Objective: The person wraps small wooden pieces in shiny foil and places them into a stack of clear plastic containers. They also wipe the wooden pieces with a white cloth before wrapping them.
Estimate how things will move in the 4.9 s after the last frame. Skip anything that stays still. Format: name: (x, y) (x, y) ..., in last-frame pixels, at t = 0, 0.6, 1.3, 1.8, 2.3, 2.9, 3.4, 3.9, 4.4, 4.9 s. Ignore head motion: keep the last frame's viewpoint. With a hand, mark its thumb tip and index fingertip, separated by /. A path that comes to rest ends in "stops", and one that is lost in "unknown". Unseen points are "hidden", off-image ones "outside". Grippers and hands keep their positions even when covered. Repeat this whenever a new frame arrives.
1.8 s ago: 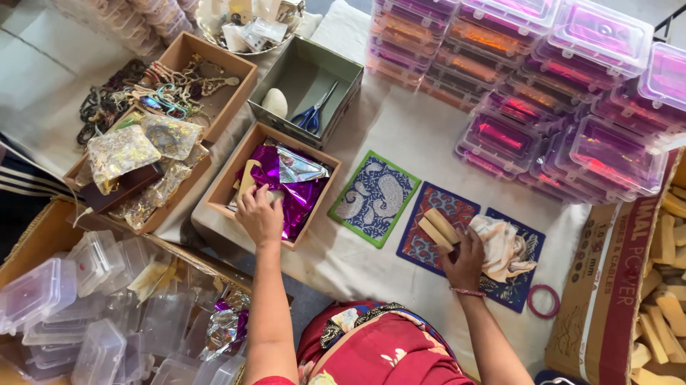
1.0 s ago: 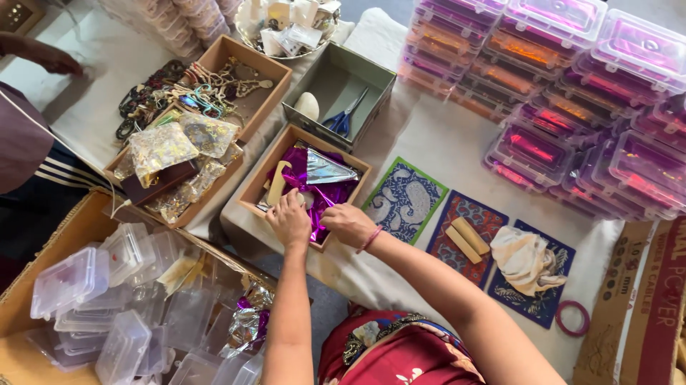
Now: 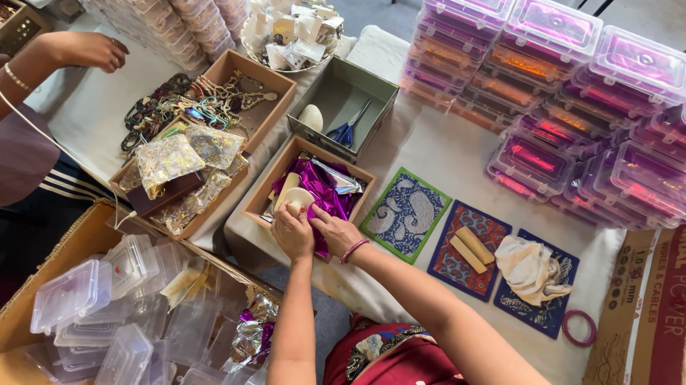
magenta and silver foil sheet: (327, 195) (326, 200) (339, 185) (345, 191) (373, 196) (366, 207) (417, 198) (440, 214) (436, 221) (431, 229)
magenta and silver foil sheet: hidden hidden hidden hidden (323, 189) (345, 187) (280, 177) (303, 183) (305, 206) (321, 191)
flat white stone: (297, 200) (297, 202) (301, 216) stops
left hand: (303, 207)/(285, 201) (303, 210)/(289, 201) (354, 218)/(342, 200) (344, 212)/(344, 207) (316, 196)/(315, 193) (353, 206)/(347, 205) (268, 182)/(259, 176) (307, 203)/(308, 199) (319, 225)/(319, 208) (284, 204)/(290, 200)
right hand: (323, 237)/(312, 218) (327, 208)/(347, 189) (365, 200)/(373, 191) (367, 204)/(375, 197) (389, 209)/(391, 207) (381, 208)/(384, 207) (458, 220)/(466, 216) (481, 239)/(488, 239) (478, 243)/(486, 240) (475, 247)/(483, 244)

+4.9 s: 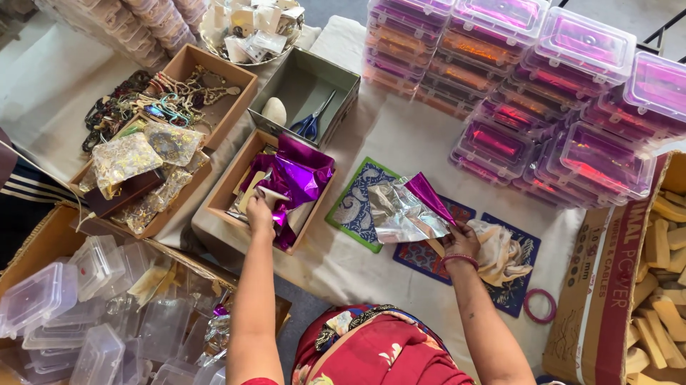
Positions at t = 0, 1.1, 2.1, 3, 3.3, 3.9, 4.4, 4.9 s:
pair of small wooden sticks: (435, 246) (449, 239) (442, 217) (447, 237) (448, 241) (447, 249) stops
magenta and silver foil sheet: (409, 210) (415, 200) (429, 218) (436, 218) (430, 219) (430, 225) (430, 232) (432, 225)
magenta and silver foil sheet: (294, 176) (343, 180) stops
left hand: (261, 192)/(268, 189) (410, 227)/(415, 221) (425, 284)/(428, 277) (411, 240)/(426, 224) (411, 245)/(422, 227) (412, 250)/(423, 232) (412, 254)/(423, 237) (412, 256)/(422, 238)
right hand: (451, 224)/(458, 221) (427, 253)/(455, 220) (427, 234)/(438, 215) (417, 268)/(438, 243) (450, 263)/(450, 256) (448, 268)/(450, 264) (448, 263)/(454, 263) (438, 275)/(443, 271)

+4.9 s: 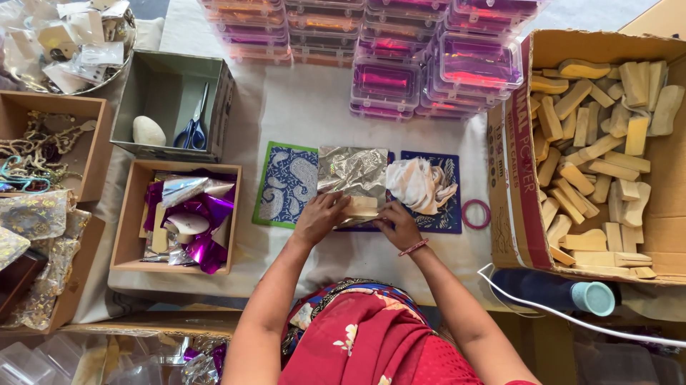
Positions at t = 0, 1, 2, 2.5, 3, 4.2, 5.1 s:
left hand: (345, 219)/(347, 198) (345, 195)/(344, 192) (342, 194)/(340, 188) (350, 204)/(344, 199) (342, 201)/(346, 193) (347, 197)/(343, 176) (352, 196)/(354, 182)
right hand: (375, 225)/(378, 220) (372, 205)/(364, 196) (360, 211)/(350, 194) (360, 209)/(349, 193) (363, 206)/(348, 176) (366, 198)/(354, 181) (359, 178)/(360, 172)

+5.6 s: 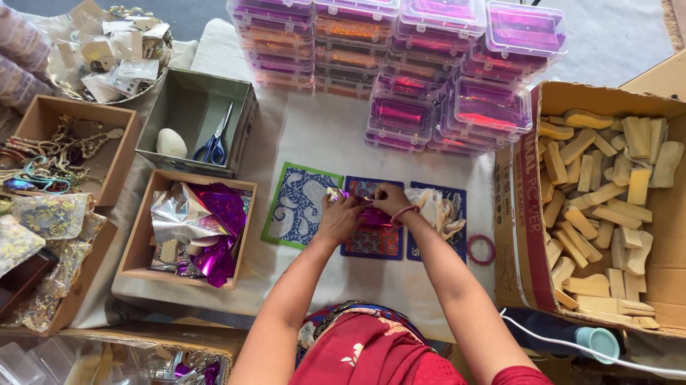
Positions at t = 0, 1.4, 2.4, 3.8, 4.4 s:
left hand: (363, 219)/(361, 208) (352, 216)/(351, 196) (339, 219)/(341, 217) (353, 217)/(361, 207) (364, 211)/(371, 202)
right hand: (372, 202)/(377, 197) (366, 211)/(366, 205) (368, 229)/(364, 209) (377, 223)/(377, 218) (385, 216)/(377, 206)

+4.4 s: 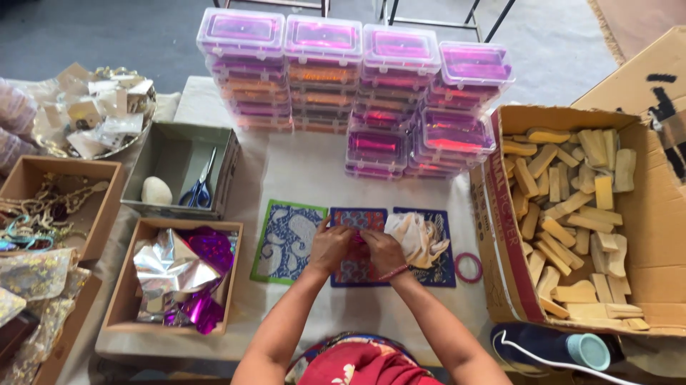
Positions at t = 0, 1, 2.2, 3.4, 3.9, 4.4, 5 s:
magenta and silver foil sheet: (357, 244) (364, 211) (377, 156) (370, 156) hidden hidden hidden
left hand: (349, 239)/(354, 229) (359, 135)/(353, 138) (365, 153)/(367, 148) (353, 152)/(356, 141) (367, 161)/(361, 142) (360, 199)/(362, 166) (334, 247)/(325, 227)
right hand: (370, 242)/(361, 232) (391, 217)/(380, 206) (392, 151)/(394, 145) (382, 161)/(384, 160) (381, 167)/(389, 139) (373, 186)/(378, 159) (554, 181)/(563, 170)

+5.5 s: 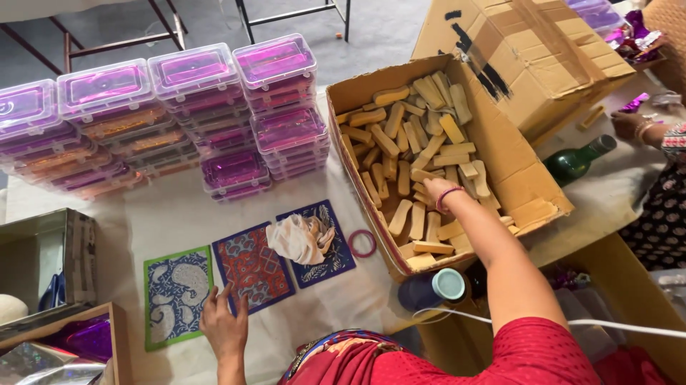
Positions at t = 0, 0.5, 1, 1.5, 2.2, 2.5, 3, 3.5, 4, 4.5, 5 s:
white cloth: (299, 238) (299, 238) (299, 238) (209, 300) (194, 293) (226, 261) (231, 256) (225, 261) (214, 267) (231, 262) (224, 282)
small wooden stick: hidden (389, 162) (240, 271) (230, 277) (214, 286) (247, 294) (245, 292) (238, 285) (233, 284) (239, 290) (227, 287)
small wooden stick: hidden (388, 172) (255, 288) (258, 291) (263, 296) stops
left hand: (245, 297)/(227, 285) (276, 295)/(264, 282) (241, 270)/(245, 268) (219, 281)/(242, 267) (226, 281)/(223, 269) (241, 275)/(256, 271) (238, 280)/(241, 268) (240, 277)/(249, 271) (221, 272)/(240, 267) (229, 272)/(243, 265) (221, 277)/(231, 265)
right hand: (429, 200)/(428, 187) (394, 183)/(397, 153) (255, 280)/(250, 256) (234, 302)/(228, 284) (216, 289)/(218, 277) (239, 244)/(250, 248) (240, 244)/(242, 237) (245, 256)/(243, 251) (240, 249)/(234, 242) (252, 241)/(251, 239) (236, 263)/(237, 258)

